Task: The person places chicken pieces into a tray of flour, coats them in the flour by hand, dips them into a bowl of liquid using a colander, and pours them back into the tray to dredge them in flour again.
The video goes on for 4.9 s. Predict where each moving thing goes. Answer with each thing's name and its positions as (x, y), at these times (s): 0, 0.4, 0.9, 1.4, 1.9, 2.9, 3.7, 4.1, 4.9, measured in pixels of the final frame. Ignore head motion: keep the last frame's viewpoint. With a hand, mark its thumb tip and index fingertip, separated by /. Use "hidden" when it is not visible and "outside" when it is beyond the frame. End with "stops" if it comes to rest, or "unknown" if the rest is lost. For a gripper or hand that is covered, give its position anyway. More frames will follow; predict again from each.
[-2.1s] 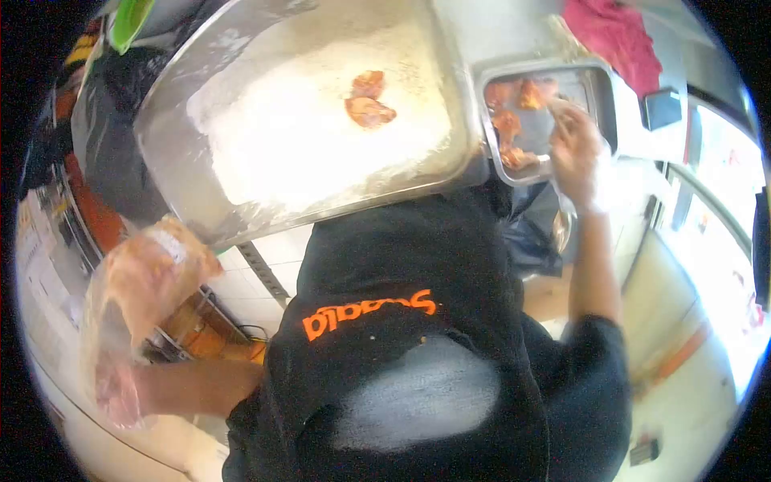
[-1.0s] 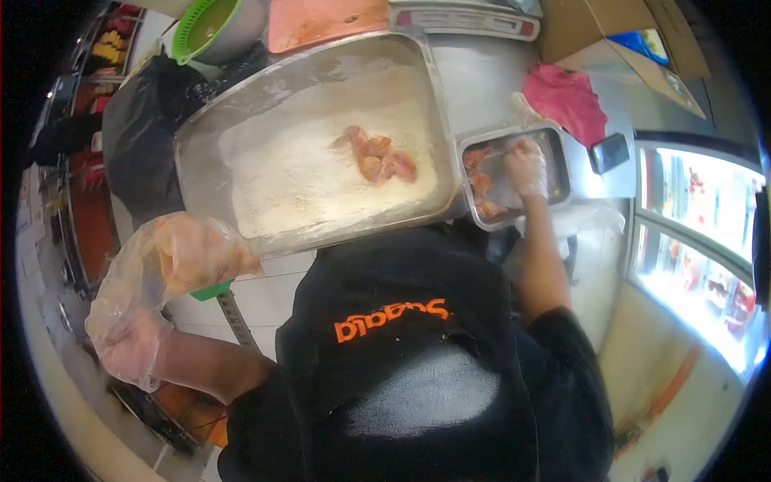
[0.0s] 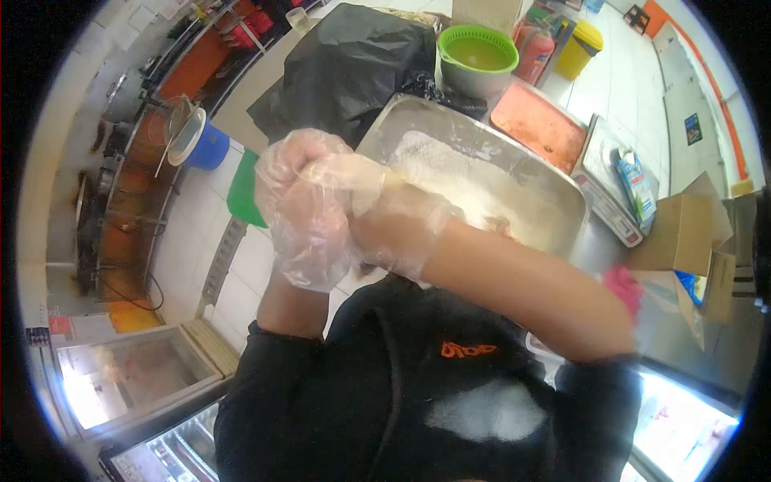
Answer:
clear plastic chicken bag: (355, 183) (275, 125) (290, 105) (263, 97) (357, 83) (587, 350) (602, 343) (621, 335) (621, 343)
left hand: (330, 161)/(326, 155) (246, 96)/(244, 102) (263, 85)/(261, 81) (243, 89)/(236, 81) (330, 63)/(333, 54) (604, 349)/(605, 337) (610, 337)/(615, 329) (609, 341)/(614, 337) (621, 349)/(626, 343)
right hand: (364, 240)/(360, 231) (292, 130)/(292, 127) (300, 127)/(302, 122) (271, 128)/(266, 122) (331, 130)/(321, 109) (576, 358)/(566, 335) (588, 340)/(574, 330) (614, 341)/(627, 337) (623, 346)/(623, 343)

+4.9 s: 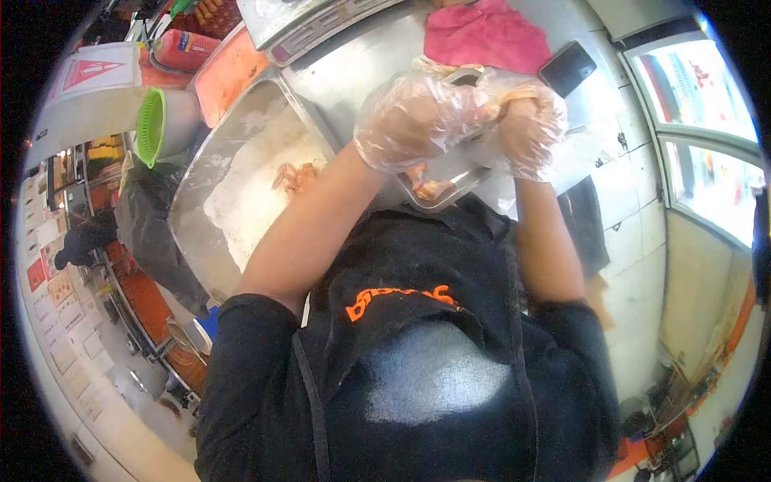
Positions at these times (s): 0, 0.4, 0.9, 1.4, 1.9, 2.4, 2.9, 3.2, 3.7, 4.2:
clear plastic chicken bag: (484, 102) (514, 107) (521, 114) (490, 64) (483, 69) (441, 18) (324, 19) (324, 42) (303, 60) (279, 84)
yellowish raw chicken piece: hidden hidden hidden hidden hidden hidden (426, 77) (407, 91) (406, 79) hidden
left hand: (480, 119)/(479, 101) (512, 101)/(507, 95) (502, 91)/(539, 80) (494, 95)/(486, 76) (426, 57)/(418, 41) outside (253, 18)/(268, 5) (245, 52)/(269, 45) (189, 262)/(185, 252) (206, 270)/(197, 263)
right hand: (508, 92)/(504, 89) (537, 92)/(537, 78) (491, 114)/(490, 99) (532, 90)/(518, 73) (520, 136)/(524, 118) (467, 141)/(461, 119) (467, 110)/(458, 84) (421, 79)/(415, 73) (412, 50)/(409, 48) (374, 80)/(381, 65)

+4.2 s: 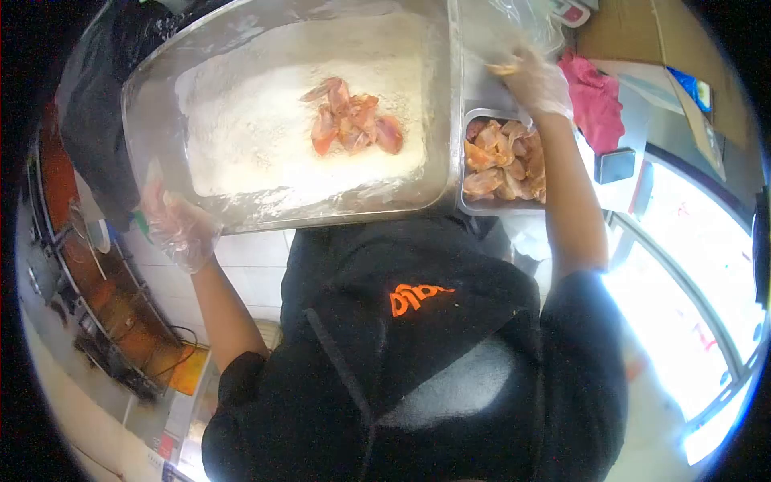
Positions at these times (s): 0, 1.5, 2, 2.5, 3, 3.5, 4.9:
left hand: (178, 193)/(157, 171) (178, 192)/(169, 174) (191, 183)/(177, 162) (193, 176)/(177, 163) (196, 182)/(178, 164) (188, 182)/(171, 169) (196, 182)/(179, 165)
right hand: (505, 70)/(517, 60) (518, 136)/(512, 112) (516, 168)/(519, 152) (528, 183)/(533, 162) (478, 180)/(480, 169) (540, 186)/(527, 141) (535, 145)/(536, 140)

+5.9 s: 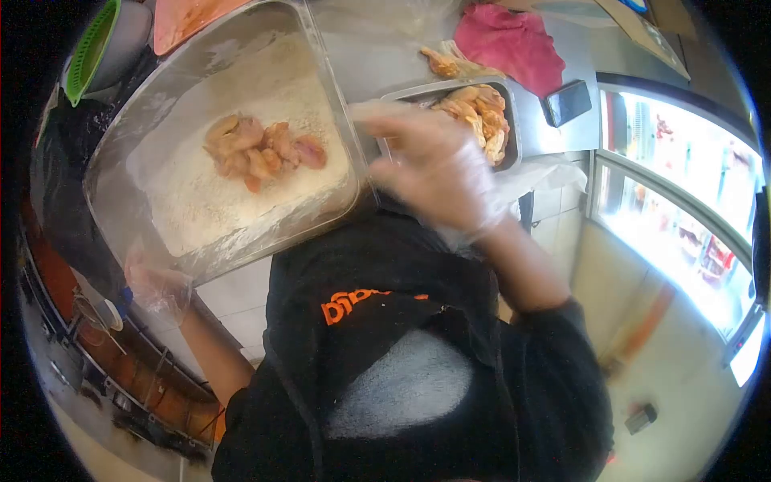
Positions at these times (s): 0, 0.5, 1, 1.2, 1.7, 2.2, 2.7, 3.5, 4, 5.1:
reddish raw chicken piece: (390, 118) (390, 118) (390, 118) (390, 118) (390, 118) (390, 118) (390, 118) (390, 118) (396, 121) (253, 245)
pointed raw chicken wing: hidden hidden hidden hidden (518, 152) (519, 143) (252, 214) stops
left hand: (143, 261)/(137, 242) (142, 267)/(141, 242) (151, 248)/(139, 241) (154, 245)/(141, 237) (155, 249)/(145, 238) (142, 261)/(140, 243) (148, 257)/(136, 243) (135, 265)/(137, 245) (146, 262)/(136, 255) (146, 254)/(135, 250)
right hand: (379, 158)/(377, 112) (427, 132)/(431, 128) (471, 130)/(475, 131) (490, 128)/(497, 129) (530, 127)/(524, 124) (506, 149)/(505, 130) (422, 123)/(423, 113) (466, 130)/(454, 112) (410, 127)/(411, 122) (338, 259)/(284, 246)

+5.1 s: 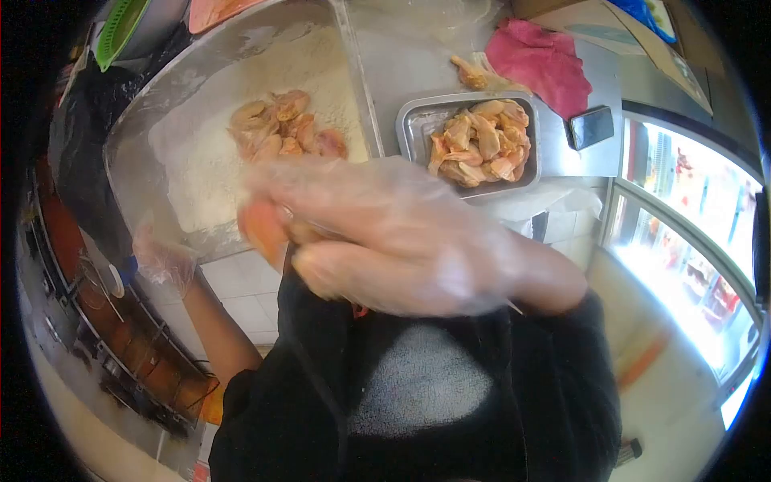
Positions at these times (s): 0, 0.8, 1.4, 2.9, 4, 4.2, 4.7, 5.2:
yellowish raw chicken piece: (472, 75) (522, 75) (482, 131) hidden hidden hidden hidden hidden
reddish raw chicken piece: (265, 229) (311, 182) stops
left hand: (158, 225)/(147, 220) (162, 226)/(150, 217) (160, 229)/(149, 220) (156, 262)/(162, 234) (169, 259)/(162, 231) (185, 236)/(167, 227) (181, 227)/(167, 222) (189, 224)/(170, 213)
right hand: (347, 249)/(297, 229) (502, 70)/(500, 60) (472, 153)/(461, 127) (458, 153)/(461, 148) (505, 170)/(511, 161) (498, 169)/(507, 158) (561, 186)/(550, 180) (464, 177)/(471, 161)

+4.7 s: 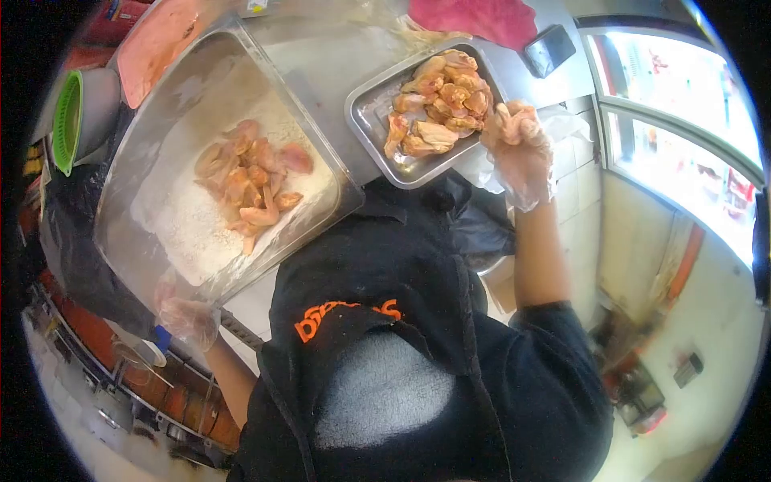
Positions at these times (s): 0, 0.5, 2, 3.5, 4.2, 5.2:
left hand: (184, 285)/(170, 285) (190, 279)/(170, 276) (177, 291)/(170, 295) (143, 274)/(159, 252) (180, 248)/(180, 240) (133, 237)/(124, 223)
right hand: (528, 117)/(516, 115) (431, 143)/(433, 124) (406, 122)/(404, 117) (172, 221)/(131, 176) (197, 212)/(195, 190) (227, 229)/(229, 216)

